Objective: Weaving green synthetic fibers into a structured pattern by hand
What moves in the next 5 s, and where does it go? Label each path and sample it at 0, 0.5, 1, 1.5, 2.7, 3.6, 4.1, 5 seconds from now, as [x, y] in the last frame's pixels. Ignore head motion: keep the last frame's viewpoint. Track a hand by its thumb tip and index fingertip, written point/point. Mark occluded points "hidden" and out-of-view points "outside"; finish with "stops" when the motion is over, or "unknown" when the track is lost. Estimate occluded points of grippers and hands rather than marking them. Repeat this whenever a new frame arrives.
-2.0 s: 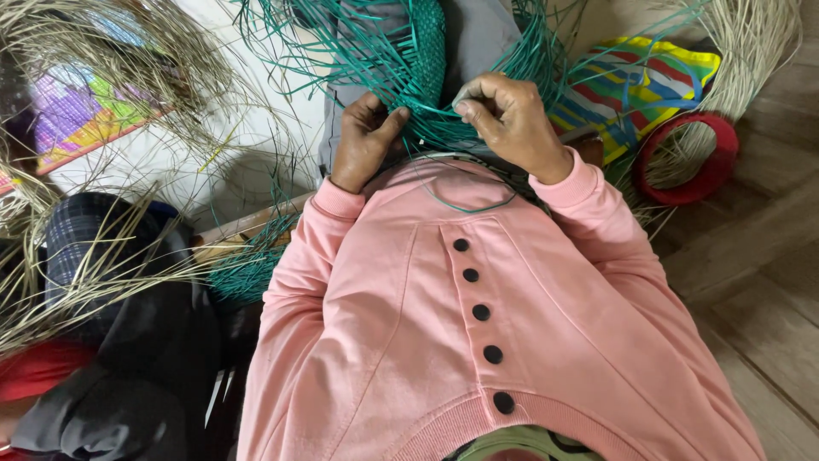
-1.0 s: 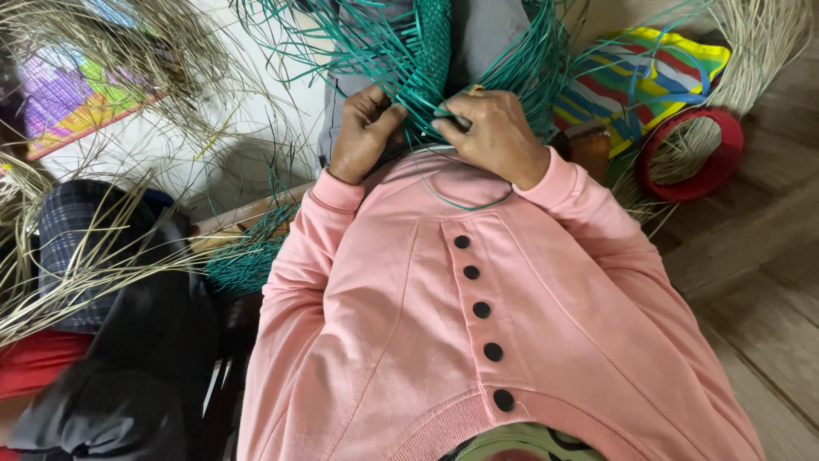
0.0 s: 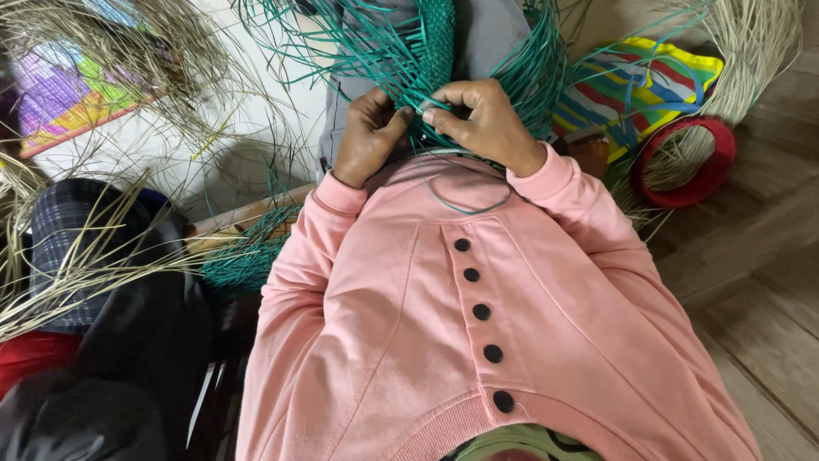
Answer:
green woven piece with loose fibers: [430, 72] [432, 70] [430, 69] [430, 69] [429, 65] [430, 54] [426, 40] [431, 50]
left hand: [409, 115]/[412, 102] [409, 115]/[412, 103] [408, 115]/[411, 102] [407, 116]/[411, 102] [400, 98]/[399, 108] [411, 77]/[417, 94] [410, 83]/[407, 69] [415, 57]/[405, 83]
right hand: [432, 119]/[430, 117] [436, 113]/[438, 119] [427, 113]/[439, 130] [428, 110]/[434, 117] [424, 104]/[430, 107] [657, 120]/[694, 43] [435, 81]/[419, 71] [281, 239]/[293, 243]

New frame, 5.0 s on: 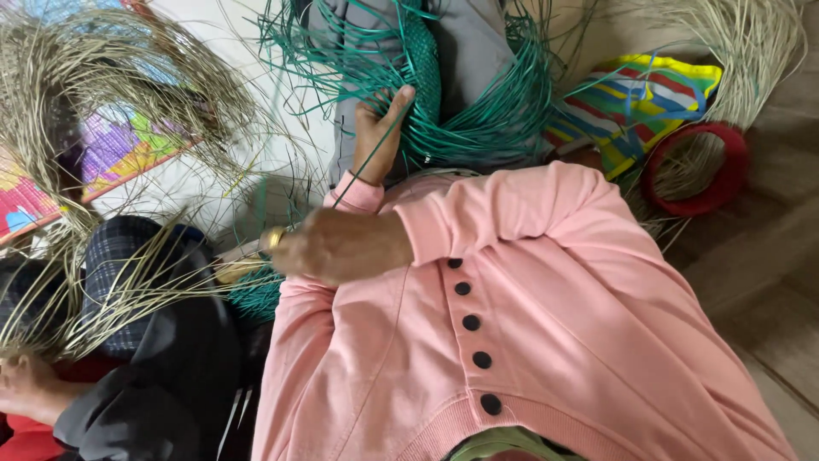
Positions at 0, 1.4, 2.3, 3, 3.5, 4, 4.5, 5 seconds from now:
left hand: [408, 92]/[401, 115] [390, 129]/[394, 139] [392, 130]/[397, 137] [393, 130]/[389, 136] [387, 126]/[389, 123] [396, 132]/[395, 125] [390, 124]/[386, 135] [388, 117]/[397, 118]
right hand: [292, 260]/[302, 264] [457, 103]/[441, 128] [393, 117]/[400, 104] [405, 129]/[396, 125] [411, 143]/[397, 140] [363, 99]/[360, 91] [403, 122]/[381, 121] [412, 123]/[403, 124]

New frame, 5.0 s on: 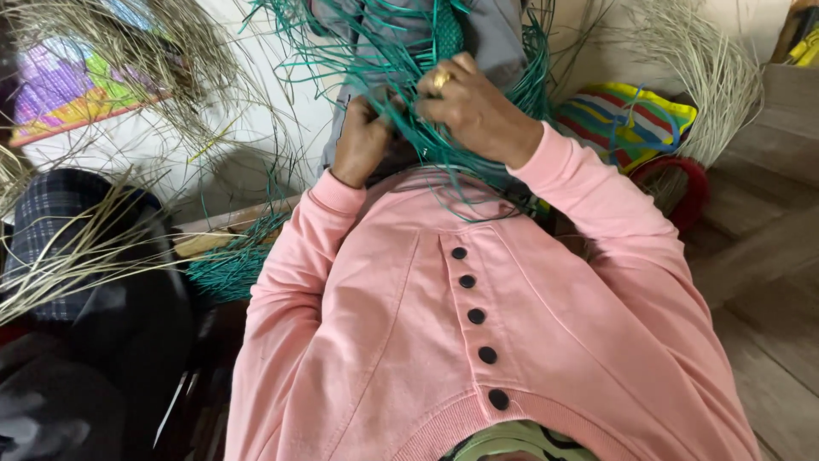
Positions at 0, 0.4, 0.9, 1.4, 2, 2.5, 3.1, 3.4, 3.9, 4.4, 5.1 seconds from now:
green woven piece with loose fibers: [438, 64] [434, 71] [430, 71] [431, 71] [432, 78] [433, 74] [430, 77] [432, 76] [434, 73] [432, 71] [445, 97]
left hand: [397, 104]/[406, 107] [407, 113]/[410, 119] [399, 109]/[400, 99] [395, 111]/[403, 99] [397, 105]/[398, 103] [386, 100]/[397, 101] [382, 93]/[392, 95] [382, 86]/[392, 89] [378, 76]/[387, 77] [388, 73]/[392, 71] outside
right hand: [426, 114]/[416, 113] [393, 66]/[396, 48] [417, 90]/[416, 87] [418, 107]/[415, 101] [390, 50]/[391, 16] [423, 122]/[425, 123] [409, 87]/[429, 77] [421, 80]/[421, 64] [438, 132]/[431, 128] [396, 158]/[415, 73] [453, 196]/[479, 171]

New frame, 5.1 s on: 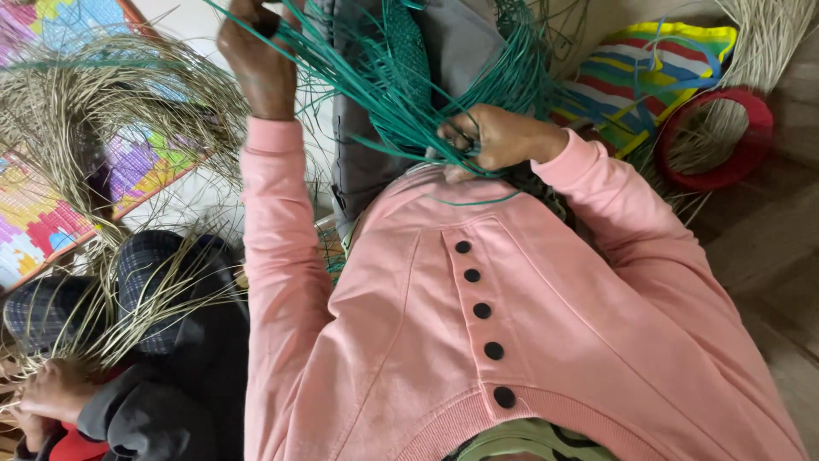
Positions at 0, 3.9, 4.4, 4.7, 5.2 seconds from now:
green woven piece with loose fibers: [409, 90] [409, 61] [409, 61] [412, 56] [414, 57]
right hand: [452, 184]/[473, 152] [693, 48]/[700, 34] [416, 56]/[409, 51] [382, 71]/[380, 68] [388, 72]/[382, 68]

